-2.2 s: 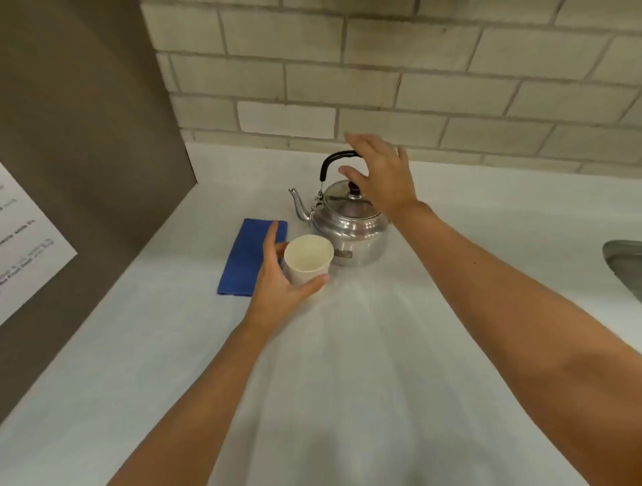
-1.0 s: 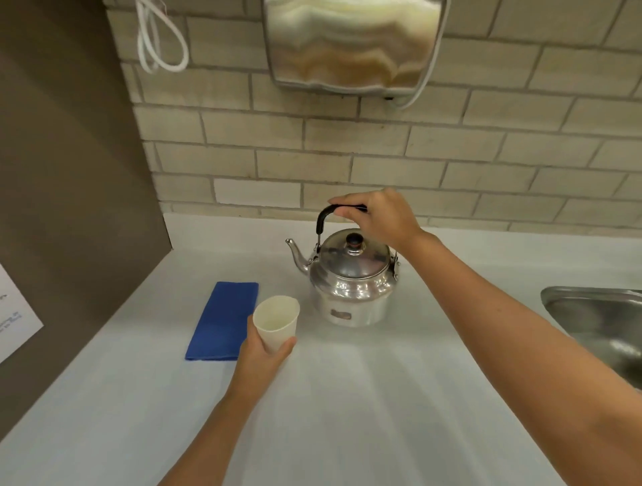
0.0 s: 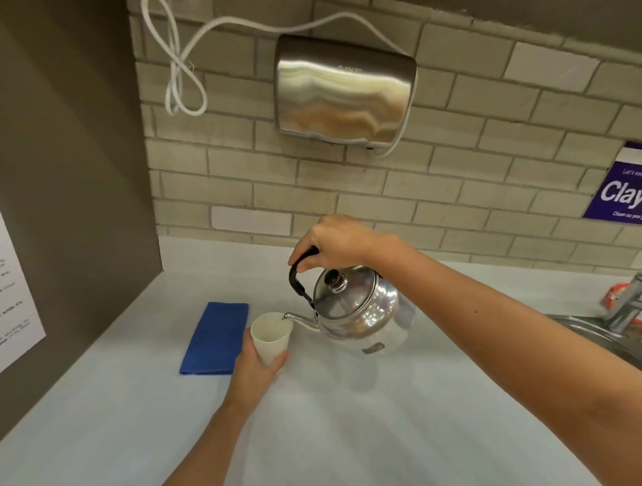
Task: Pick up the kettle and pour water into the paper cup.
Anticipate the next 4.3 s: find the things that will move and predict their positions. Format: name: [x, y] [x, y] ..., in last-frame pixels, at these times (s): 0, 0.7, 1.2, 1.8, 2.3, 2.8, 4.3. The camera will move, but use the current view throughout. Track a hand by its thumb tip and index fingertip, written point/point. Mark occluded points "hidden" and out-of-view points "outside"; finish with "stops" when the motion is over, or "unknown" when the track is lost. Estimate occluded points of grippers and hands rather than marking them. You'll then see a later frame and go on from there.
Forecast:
silver kettle with black handle: [357, 306] [359, 308] [365, 300] stops

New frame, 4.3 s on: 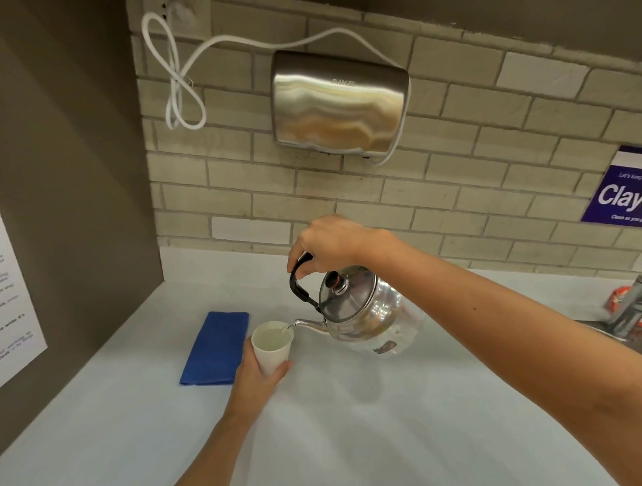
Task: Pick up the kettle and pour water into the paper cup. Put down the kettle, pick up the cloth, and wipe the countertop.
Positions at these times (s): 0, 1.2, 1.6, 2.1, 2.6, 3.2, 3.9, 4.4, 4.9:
silver kettle with black handle: [365, 308] [310, 301] [299, 306] stops
folded blue cloth: [216, 348] [216, 348] [216, 348] [216, 348] [216, 348] [195, 361] [157, 482] [360, 391] [341, 401]
left hand: [292, 363]/[258, 334] [292, 363]/[263, 337] [292, 363]/[265, 335] [287, 377]/[264, 341] [221, 344]/[224, 325] [212, 351]/[217, 331] [184, 458]/[161, 430] [373, 374]/[350, 356] [358, 383]/[342, 359]
right hand: [295, 273]/[287, 266] [299, 248]/[295, 245] [288, 256]/[284, 254] [309, 261]/[307, 241] [329, 399]/[332, 378] [331, 407]/[334, 382] [384, 406]/[379, 381] [448, 397]/[441, 372] [443, 391]/[440, 367]

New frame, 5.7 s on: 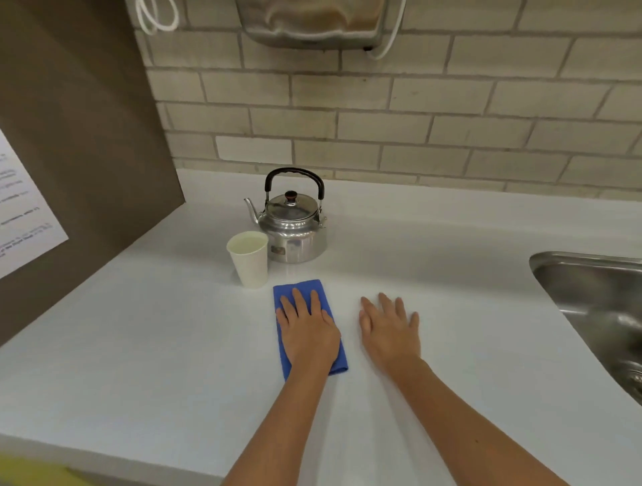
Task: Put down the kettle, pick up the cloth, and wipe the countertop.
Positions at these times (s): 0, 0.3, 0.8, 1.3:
folded blue cloth: [309, 328] [306, 342] [306, 342] [177, 318]
left hand: [321, 309]/[309, 286] [321, 324]/[312, 297] [321, 323]/[309, 298] [195, 300]/[184, 282]
right hand: [365, 311]/[365, 293] [366, 317]/[369, 299] [358, 317]/[365, 298] [327, 306]/[332, 292]

